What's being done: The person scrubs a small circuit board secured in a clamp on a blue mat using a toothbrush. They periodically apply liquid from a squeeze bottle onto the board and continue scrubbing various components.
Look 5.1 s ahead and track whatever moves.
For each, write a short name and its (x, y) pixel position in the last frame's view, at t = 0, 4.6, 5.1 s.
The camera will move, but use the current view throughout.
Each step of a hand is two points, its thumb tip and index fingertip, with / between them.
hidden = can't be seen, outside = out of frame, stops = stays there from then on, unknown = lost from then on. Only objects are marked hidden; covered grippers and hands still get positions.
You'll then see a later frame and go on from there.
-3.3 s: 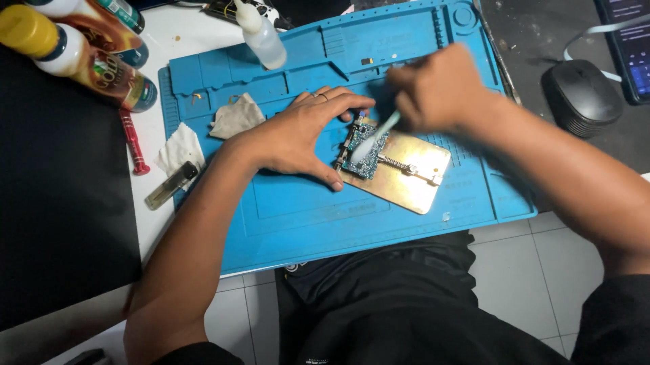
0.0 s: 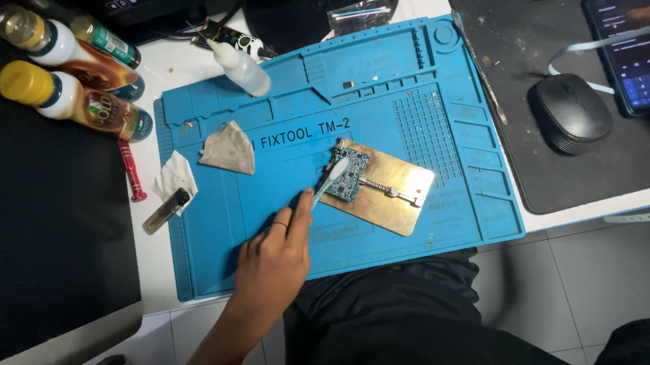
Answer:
white and green toothbrush: (322, 190) (326, 195) (289, 206)
left hand: (305, 226)/(309, 194) (291, 236)/(311, 197) (264, 245)/(274, 209)

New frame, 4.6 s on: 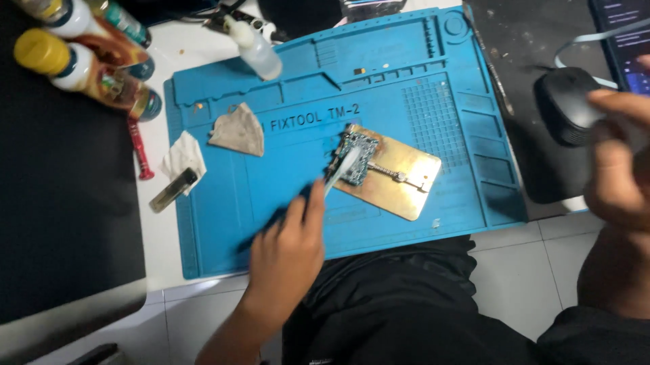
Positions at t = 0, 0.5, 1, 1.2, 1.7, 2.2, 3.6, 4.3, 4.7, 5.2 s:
white and green toothbrush: (334, 179) (298, 187) (332, 195) (329, 190) (336, 176) (336, 190) (321, 215) (390, 64) (377, 141) (377, 146)
left hand: (298, 219)/(320, 181) (273, 225)/(284, 190) (311, 236)/(314, 203) (307, 224)/(312, 194) (315, 211)/(320, 182) (318, 229)/(320, 197) (301, 250)/(312, 214) (333, 66)/(351, 68) (348, 101)/(365, 105) (352, 124)/(366, 109)

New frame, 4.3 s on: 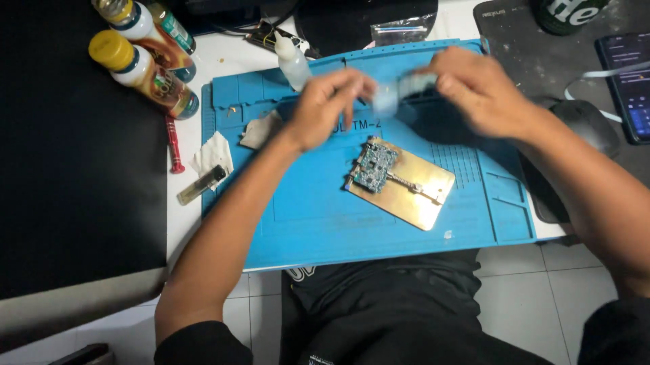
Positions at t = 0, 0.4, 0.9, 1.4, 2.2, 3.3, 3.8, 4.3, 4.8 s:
white and green toothbrush: (414, 85) (396, 154) (395, 159) (401, 144) (410, 127) (411, 121) (390, 151) (387, 162) (412, 129)
left hand: (362, 83)/(377, 86) (373, 115)/(387, 120) (375, 136)/(387, 124) (350, 191)/(384, 135) (345, 199)/(388, 135) (345, 200)/(384, 135) (345, 198)/(384, 124) (344, 198)/(380, 147) (345, 198)/(382, 144)
right hand: (438, 87)/(423, 81) (407, 145)/(427, 136) (405, 148)/(411, 141) (406, 140)/(412, 132) (418, 125)/(427, 123) (419, 122)/(428, 106) (408, 141)/(412, 125) (402, 152)/(408, 139) (424, 127)/(432, 115)

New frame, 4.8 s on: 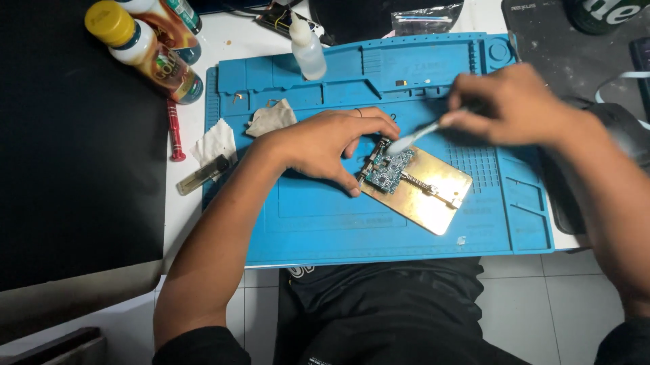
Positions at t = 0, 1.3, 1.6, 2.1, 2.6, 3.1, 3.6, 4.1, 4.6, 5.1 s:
white and green toothbrush: (429, 129) (441, 89) (449, 70) (413, 173) (416, 137) (406, 168) (410, 150) (427, 131) (408, 169) (416, 163)
left hand: (355, 199)/(398, 143) (356, 196)/(398, 140) (355, 201)/(397, 143) (357, 202)/(398, 146) (357, 211)/(399, 153) stops
right hand: (443, 128)/(451, 115) (456, 85)/(464, 76) (461, 62)/(468, 55) (424, 168)/(428, 147) (428, 142)/(430, 131) (418, 164)/(418, 143) (423, 152)/(425, 137) (437, 135)/(447, 122) (425, 163)/(427, 148) (429, 161)/(438, 153)

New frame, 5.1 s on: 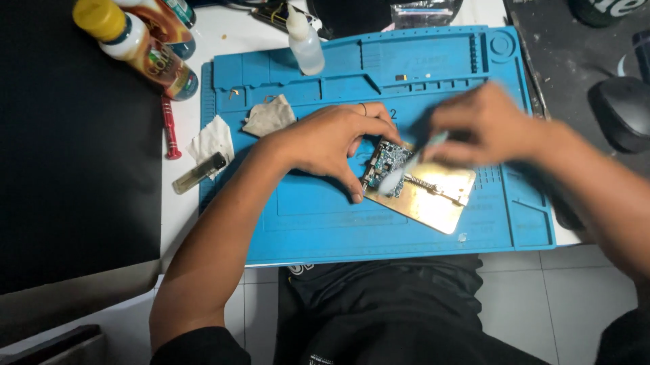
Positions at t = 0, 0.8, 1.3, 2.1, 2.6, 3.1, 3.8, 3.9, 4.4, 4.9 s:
white and green toothbrush: (415, 159) (424, 155) (435, 136) (435, 131) (410, 165) (408, 168) (410, 163) (406, 169) (420, 140) (430, 136)
left hand: (358, 209)/(399, 150) (397, 154)/(397, 151) (396, 154)/(397, 150) (397, 134)/(396, 143) (395, 134)/(402, 133) (396, 134)/(405, 123) (388, 131)/(395, 131) (387, 132)/(394, 133) (393, 130)/(394, 136) (394, 129)/(395, 136)
right hand: (429, 157)/(438, 149) (438, 155)/(445, 143) (446, 138)/(456, 125) (446, 133)/(454, 120) (423, 161)/(426, 146) (421, 166)/(436, 151) (425, 160)/(434, 145) (418, 167)/(429, 150) (432, 145)/(439, 128) (440, 139)/(451, 123)

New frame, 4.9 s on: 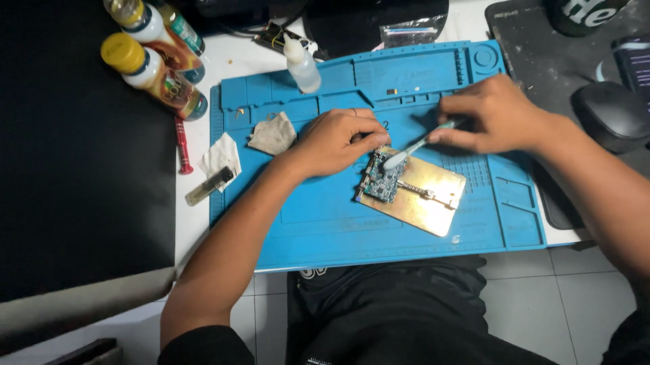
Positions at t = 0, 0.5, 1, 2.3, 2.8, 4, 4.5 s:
white and green toothbrush: (420, 143) (410, 150) (402, 171) (411, 149) (419, 139) (414, 141) (403, 164)
left hand: (385, 138)/(388, 144) (383, 133)/(386, 143) (385, 130)/(385, 141) (360, 210)/(388, 140) stops
right hand: (429, 146)/(440, 130) (423, 148)/(436, 136) (413, 167)/(425, 152) (421, 151)/(433, 139) (425, 139)/(440, 129) (422, 142)/(437, 130) (417, 161)/(429, 147)

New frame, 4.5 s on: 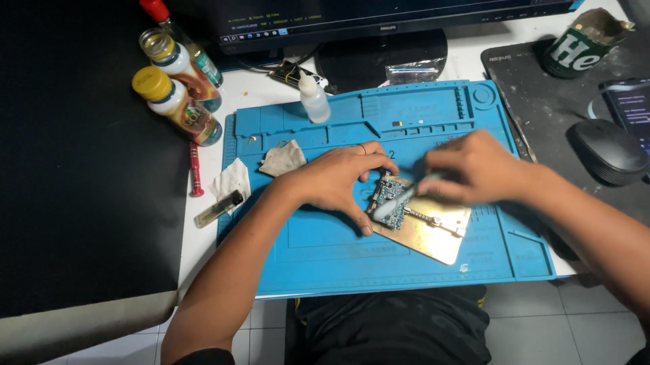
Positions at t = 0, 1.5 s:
white and green toothbrush: (408, 194) (426, 165)
right hand: (422, 191)/(433, 178) (438, 170)/(448, 161)

